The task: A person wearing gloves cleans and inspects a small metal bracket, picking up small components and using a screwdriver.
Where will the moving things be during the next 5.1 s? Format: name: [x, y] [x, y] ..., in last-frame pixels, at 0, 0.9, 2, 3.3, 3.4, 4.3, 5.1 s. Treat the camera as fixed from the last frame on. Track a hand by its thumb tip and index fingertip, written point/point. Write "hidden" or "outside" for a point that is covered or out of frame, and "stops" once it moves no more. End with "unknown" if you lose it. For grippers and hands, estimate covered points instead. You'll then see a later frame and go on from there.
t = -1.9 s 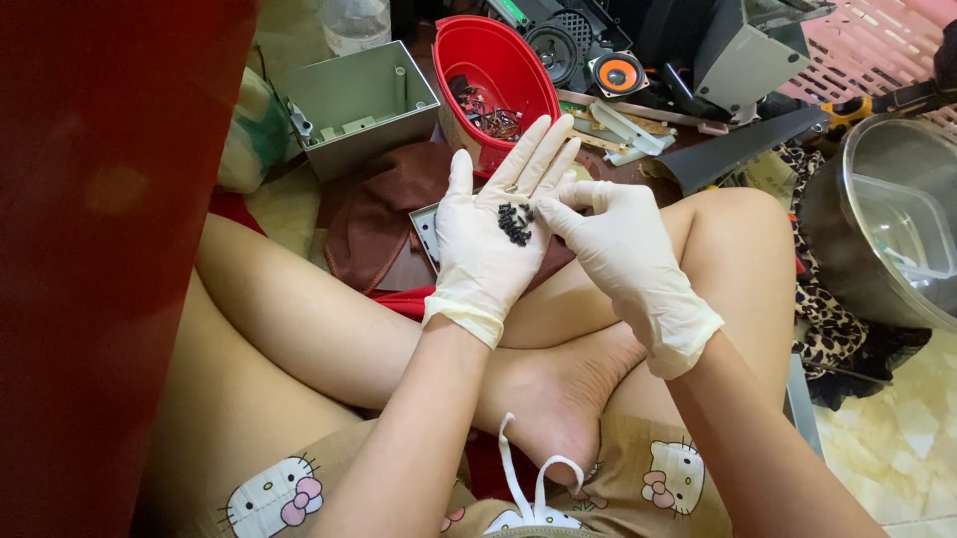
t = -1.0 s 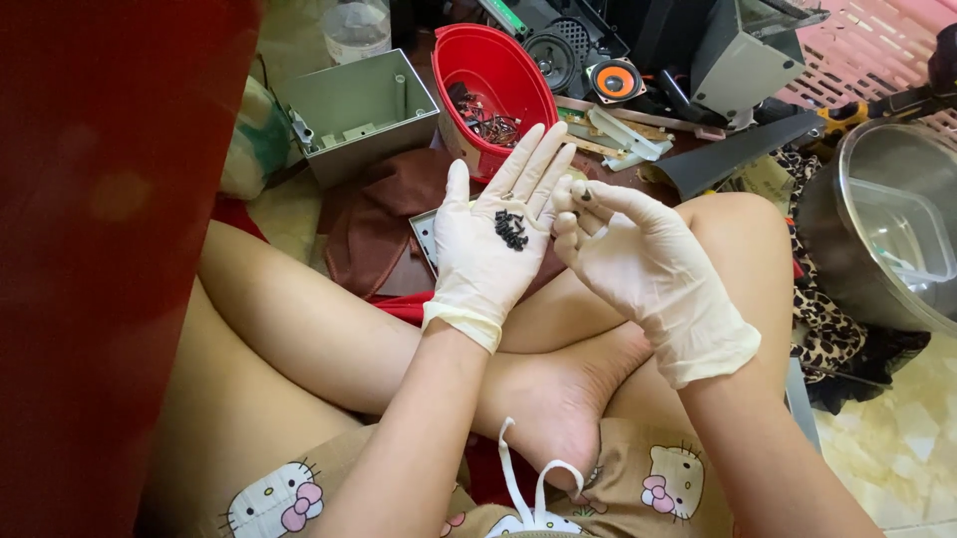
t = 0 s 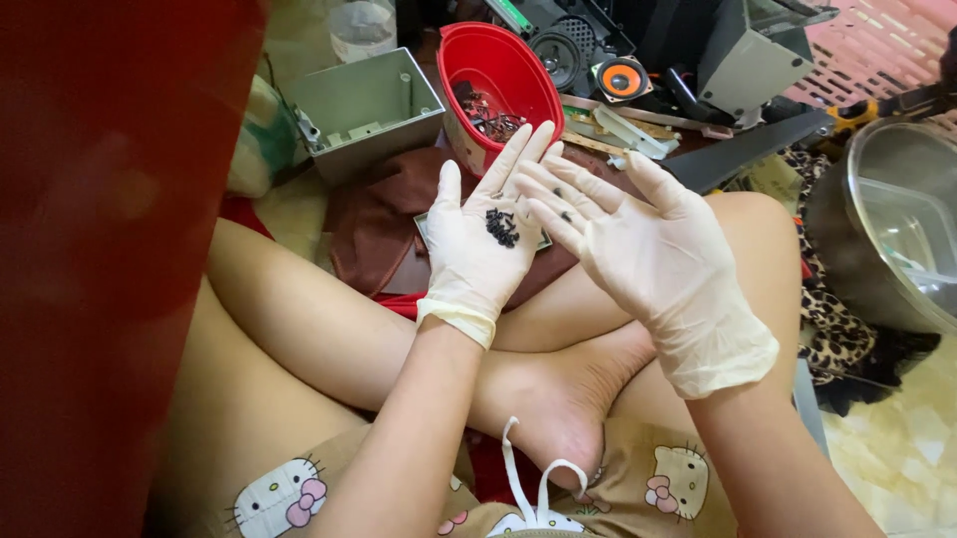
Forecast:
small black screw: [558, 191] [638, 182] hidden hidden hidden hidden hidden
small black screw: [565, 215] [639, 204] hidden hidden hidden hidden hidden
left hand: [443, 158]/[525, 127] [565, 82]/[535, 86] [652, 197]/[644, 177] [625, 206]/[614, 211] [625, 197]/[613, 211] [434, 130]/[430, 115] [404, 178]/[400, 171]
right hand: [636, 158]/[550, 153] [712, 163]/[637, 152] [661, 166]/[626, 167] [625, 203]/[610, 196] [625, 203]/[611, 195] [637, 188]/[636, 162] [575, 221]/[567, 202]

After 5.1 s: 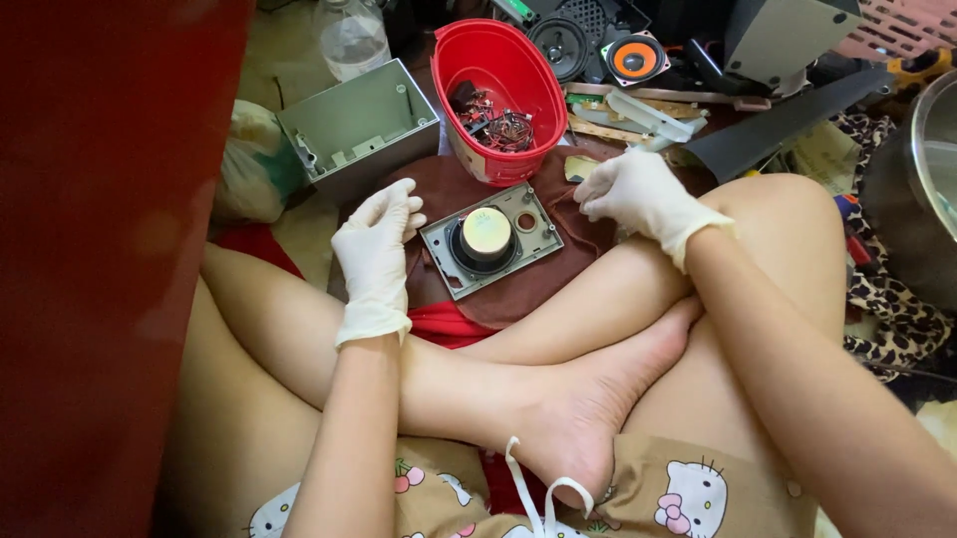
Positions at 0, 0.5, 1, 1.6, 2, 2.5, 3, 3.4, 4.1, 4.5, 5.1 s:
yellow and red screwdriver: hidden hidden hidden hidden hidden hidden [723, 177] [734, 126] [673, 133] [689, 145] [670, 151]
left hand: [405, 192]/[402, 184] [410, 190]/[409, 186] [416, 190]/[414, 188] [407, 186]/[415, 187] [530, 87]/[553, 86] [548, 105]/[564, 105] [502, 131]/[525, 133] [464, 128]/[497, 131] [468, 133]/[480, 148] [522, 185]/[524, 204] [532, 161]/[545, 199]
right hand: [592, 215]/[582, 196] [580, 211]/[569, 201] [568, 213]/[570, 196] [639, 157]/[629, 132] [880, 127]/[869, 134] [769, 170]/[735, 166] [748, 180]/[728, 178] [779, 130]/[770, 95] [704, 107]/[664, 102] [730, 97]/[690, 122] [695, 106]/[670, 127]

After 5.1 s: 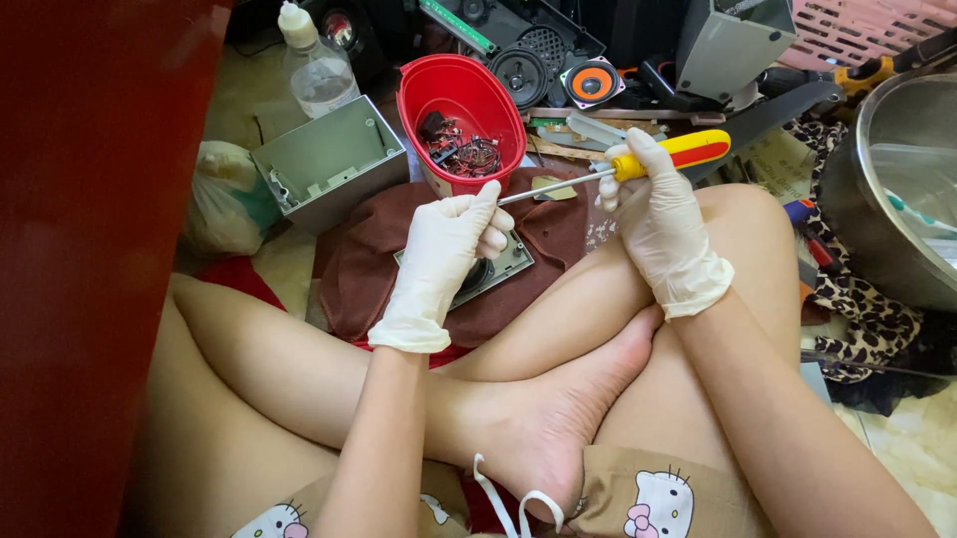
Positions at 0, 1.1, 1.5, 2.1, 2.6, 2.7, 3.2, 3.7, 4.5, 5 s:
left hand: [491, 183]/[507, 218] [490, 188]/[501, 211] [487, 194]/[501, 231] [491, 198]/[503, 234] [511, 211]/[514, 247] [511, 208]/[516, 243] [495, 209]/[501, 242] [481, 194]/[500, 236] [450, 188]/[485, 227] [435, 184]/[457, 215]
right hand: [637, 125]/[618, 145] [627, 134]/[629, 147] [625, 136]/[628, 148] [625, 131]/[624, 150] [680, 117]/[623, 160] [680, 115]/[626, 155] [656, 123]/[647, 148] [659, 122]/[647, 145] [671, 120]/[651, 146] [682, 118]/[662, 145]

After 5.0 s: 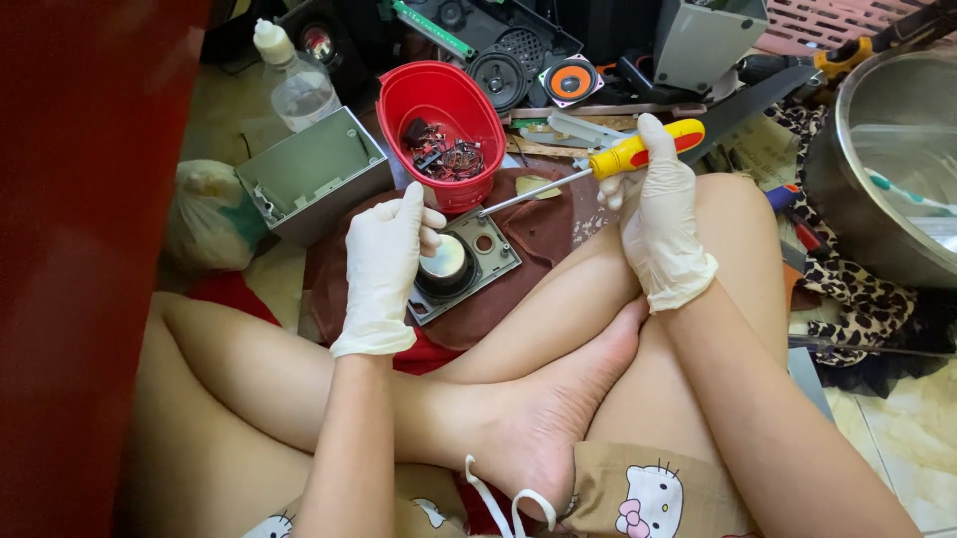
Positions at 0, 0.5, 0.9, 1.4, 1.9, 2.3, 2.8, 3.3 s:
small black screw: [480, 214] [474, 205] [475, 184] [477, 181] [474, 193] [482, 225] [502, 246] [493, 258]
yellow and red screwdriver: [600, 166] [599, 161] [602, 154] [601, 156] [599, 152] [585, 161] [569, 202] [561, 214]
left hand: [415, 189]/[439, 219] [431, 196]/[439, 218] [415, 206]/[410, 211] [418, 227]/[360, 216] [416, 220]/[372, 218] [417, 230]/[405, 221] [450, 242]/[428, 225] [464, 268]/[435, 224]
right hand: [653, 111]/[638, 139] [660, 108]/[639, 137] [661, 104]/[642, 132] [661, 119]/[630, 131] [654, 111]/[624, 126] [617, 115]/[603, 131] [572, 162]/[582, 176] [556, 184]/[573, 180]

